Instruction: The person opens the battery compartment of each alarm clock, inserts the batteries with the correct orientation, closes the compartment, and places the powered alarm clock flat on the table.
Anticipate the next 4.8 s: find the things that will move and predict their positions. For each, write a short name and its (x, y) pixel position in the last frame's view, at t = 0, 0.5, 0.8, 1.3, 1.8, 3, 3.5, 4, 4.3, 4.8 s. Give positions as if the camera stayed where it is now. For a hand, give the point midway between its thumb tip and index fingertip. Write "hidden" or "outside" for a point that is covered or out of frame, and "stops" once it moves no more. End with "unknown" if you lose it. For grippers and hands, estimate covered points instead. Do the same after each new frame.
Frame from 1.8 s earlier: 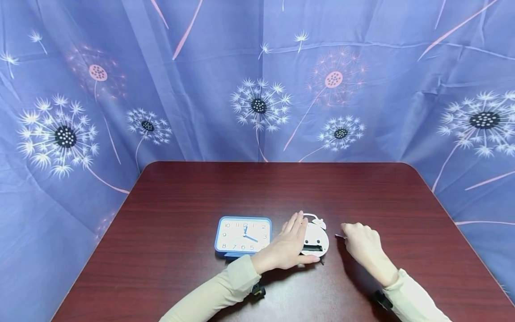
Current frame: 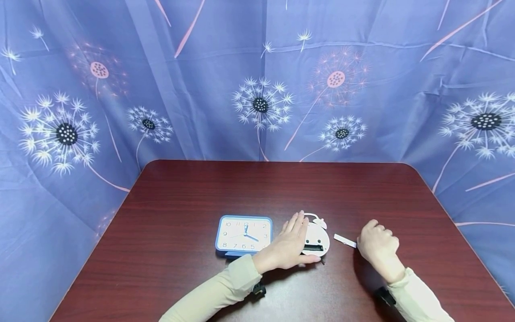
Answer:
blue battery: hidden hidden hidden hidden hidden (327, 233) (323, 242) (321, 243) (320, 245) (316, 246)
right hand: (371, 235) (373, 239) (371, 237) (364, 233) (351, 228) (328, 235) (324, 244) (319, 246) stops

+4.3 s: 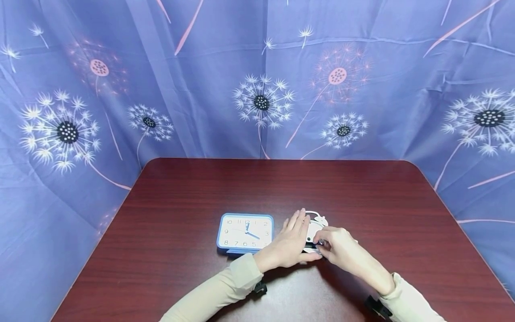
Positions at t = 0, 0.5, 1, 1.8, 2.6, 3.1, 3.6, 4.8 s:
right hand: (319, 246) (322, 246) (325, 242) (324, 243) (326, 235) (325, 240) (326, 239) (339, 233)

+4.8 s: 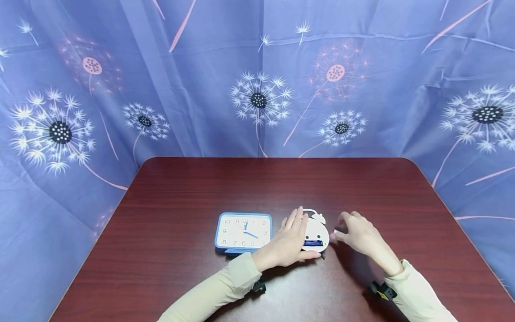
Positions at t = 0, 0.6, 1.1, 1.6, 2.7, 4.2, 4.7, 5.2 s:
white battery cover: hidden (338, 237) (335, 228) (332, 218) (308, 243) stops
right hand: (337, 232) (338, 240) (342, 232) (334, 218) (318, 247) stops

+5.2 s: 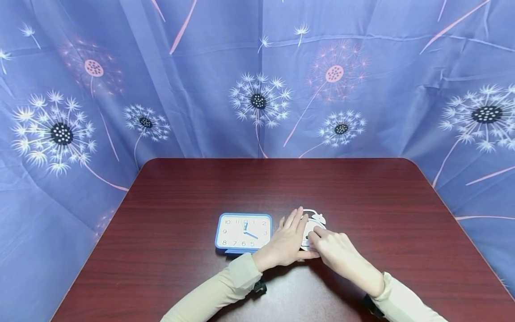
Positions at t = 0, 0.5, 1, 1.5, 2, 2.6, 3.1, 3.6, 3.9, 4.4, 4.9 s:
right hand: (316, 244) (315, 244) (316, 245) (321, 243) (323, 243) (322, 235) (320, 230) stops

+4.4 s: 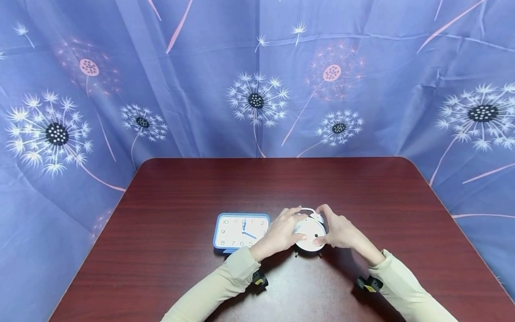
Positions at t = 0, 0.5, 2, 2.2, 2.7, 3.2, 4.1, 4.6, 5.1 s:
round black and white alarm clock: (311, 233) (311, 233) (311, 233) (311, 230) (311, 224) (311, 220) stops
white battery cover: (310, 242) (310, 243) (311, 242) (311, 240) (312, 232) (313, 228) (313, 223) hidden hidden
left hand: (309, 226) (311, 228) (310, 238) (310, 235) (312, 228) (314, 224) (315, 220) (313, 215) (317, 221)
right hand: (318, 229) (317, 228) (315, 234) (316, 232) (324, 219) (320, 223) (320, 217) (317, 217) (314, 220)

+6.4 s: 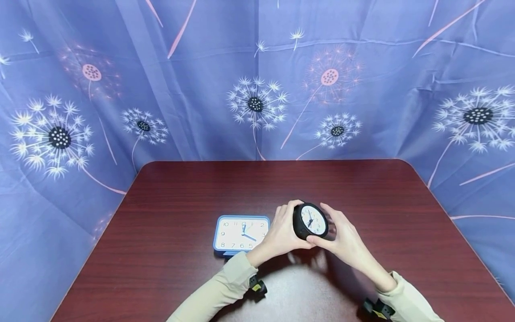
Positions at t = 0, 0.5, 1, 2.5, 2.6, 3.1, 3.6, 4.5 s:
right hand: (318, 220) (316, 219) (316, 221) (317, 228) (316, 228) (315, 228) stops

